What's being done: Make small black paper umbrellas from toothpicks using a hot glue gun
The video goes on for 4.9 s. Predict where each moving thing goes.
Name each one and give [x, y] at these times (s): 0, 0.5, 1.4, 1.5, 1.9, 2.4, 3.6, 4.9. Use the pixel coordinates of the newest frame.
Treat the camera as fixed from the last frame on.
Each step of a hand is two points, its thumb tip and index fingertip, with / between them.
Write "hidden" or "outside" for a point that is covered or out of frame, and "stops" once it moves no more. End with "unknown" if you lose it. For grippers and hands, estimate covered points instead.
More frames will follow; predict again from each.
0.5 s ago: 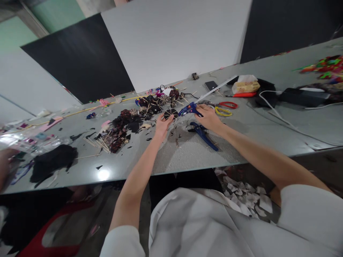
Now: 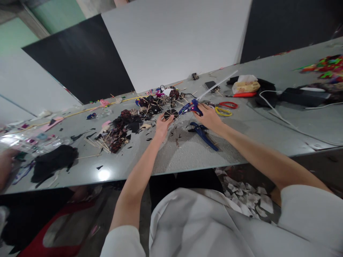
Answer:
blue hot glue gun: [191, 106] [191, 106] [191, 108] [191, 108] [190, 109] [190, 109] [187, 112] [186, 115]
right hand: [194, 113]/[192, 105] [193, 114]/[194, 105] [195, 114]/[192, 107] [195, 115]/[192, 107] [194, 115]/[191, 108] [194, 116]/[190, 110] [192, 119]/[188, 111] [191, 120]/[186, 111]

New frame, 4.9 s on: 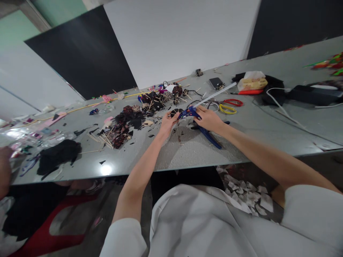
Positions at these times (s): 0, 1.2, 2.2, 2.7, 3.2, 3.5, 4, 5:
small black paper umbrella with toothpick ribs: [175, 114] hidden [176, 115] [177, 117] [177, 117] [176, 116] [177, 114] [183, 117]
blue hot glue gun: [189, 112] [188, 113] [188, 113] [187, 115] [188, 114] [191, 111] [203, 99] [192, 108]
right hand: [195, 117]/[189, 108] [194, 118]/[189, 110] [193, 118]/[187, 112] [193, 119]/[186, 112] [193, 118]/[188, 111] [194, 116]/[191, 106] [197, 107]/[203, 104] [194, 114]/[194, 108]

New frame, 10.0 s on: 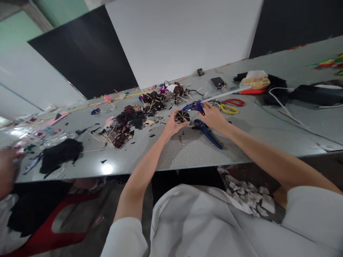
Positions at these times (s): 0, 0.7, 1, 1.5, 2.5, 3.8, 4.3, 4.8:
small black paper umbrella with toothpick ribs: [182, 117] [181, 116] [181, 115] [180, 114] [179, 113] [176, 108] stops
blue hot glue gun: [195, 106] [196, 105] [196, 105] [196, 105] [198, 104] [207, 100] [207, 102] [206, 103]
left hand: [190, 122]/[182, 111] [189, 121]/[181, 110] [188, 120]/[180, 110] [188, 120]/[178, 108] [185, 118]/[176, 107] [184, 117]/[172, 103] stops
right hand: [198, 112]/[196, 106] [198, 112]/[195, 105] [198, 112]/[195, 104] [199, 111]/[197, 104] [202, 110]/[199, 103] [207, 107]/[210, 104] [207, 108]/[211, 105] [205, 110]/[210, 105]

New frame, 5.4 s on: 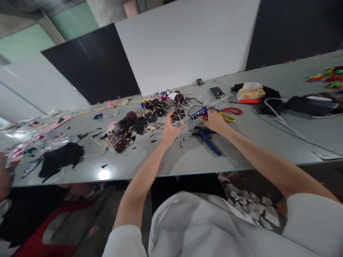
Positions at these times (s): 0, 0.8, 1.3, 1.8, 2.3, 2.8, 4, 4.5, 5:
small black paper umbrella with toothpick ribs: [178, 115] [185, 119] [184, 120] [184, 120] [183, 120] [183, 121] [185, 121] stops
blue hot glue gun: [202, 113] [209, 118] stops
left hand: [187, 125]/[175, 110] [188, 126]/[182, 113] [191, 130]/[184, 115] [191, 129]/[184, 116] [191, 130]/[181, 113] [191, 130]/[186, 118] [190, 130]/[185, 116] [191, 130]/[185, 116] [192, 133]/[187, 116]
right hand: [202, 119]/[205, 115] [198, 112]/[192, 115] [194, 115]/[188, 120] [193, 115]/[188, 121] [193, 115]/[188, 121] stops

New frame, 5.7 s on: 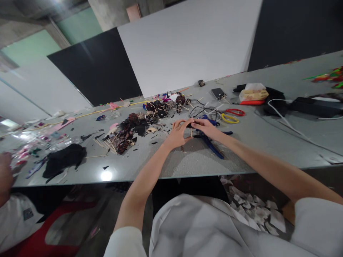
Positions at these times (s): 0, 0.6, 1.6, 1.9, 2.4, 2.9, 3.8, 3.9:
left hand: [195, 139]/[194, 119] [195, 138]/[191, 118] [186, 129]/[185, 117] [187, 130]/[186, 117] [186, 129]/[185, 118] [188, 131]/[187, 118] [185, 123]/[183, 117] [183, 122]/[183, 117]
right hand: [191, 125]/[187, 123] [196, 118]/[193, 123] [197, 134]/[190, 120] [197, 132]/[191, 118] [195, 134]/[189, 121] [196, 134]/[188, 123] [196, 122]/[193, 113] [191, 129]/[191, 114]

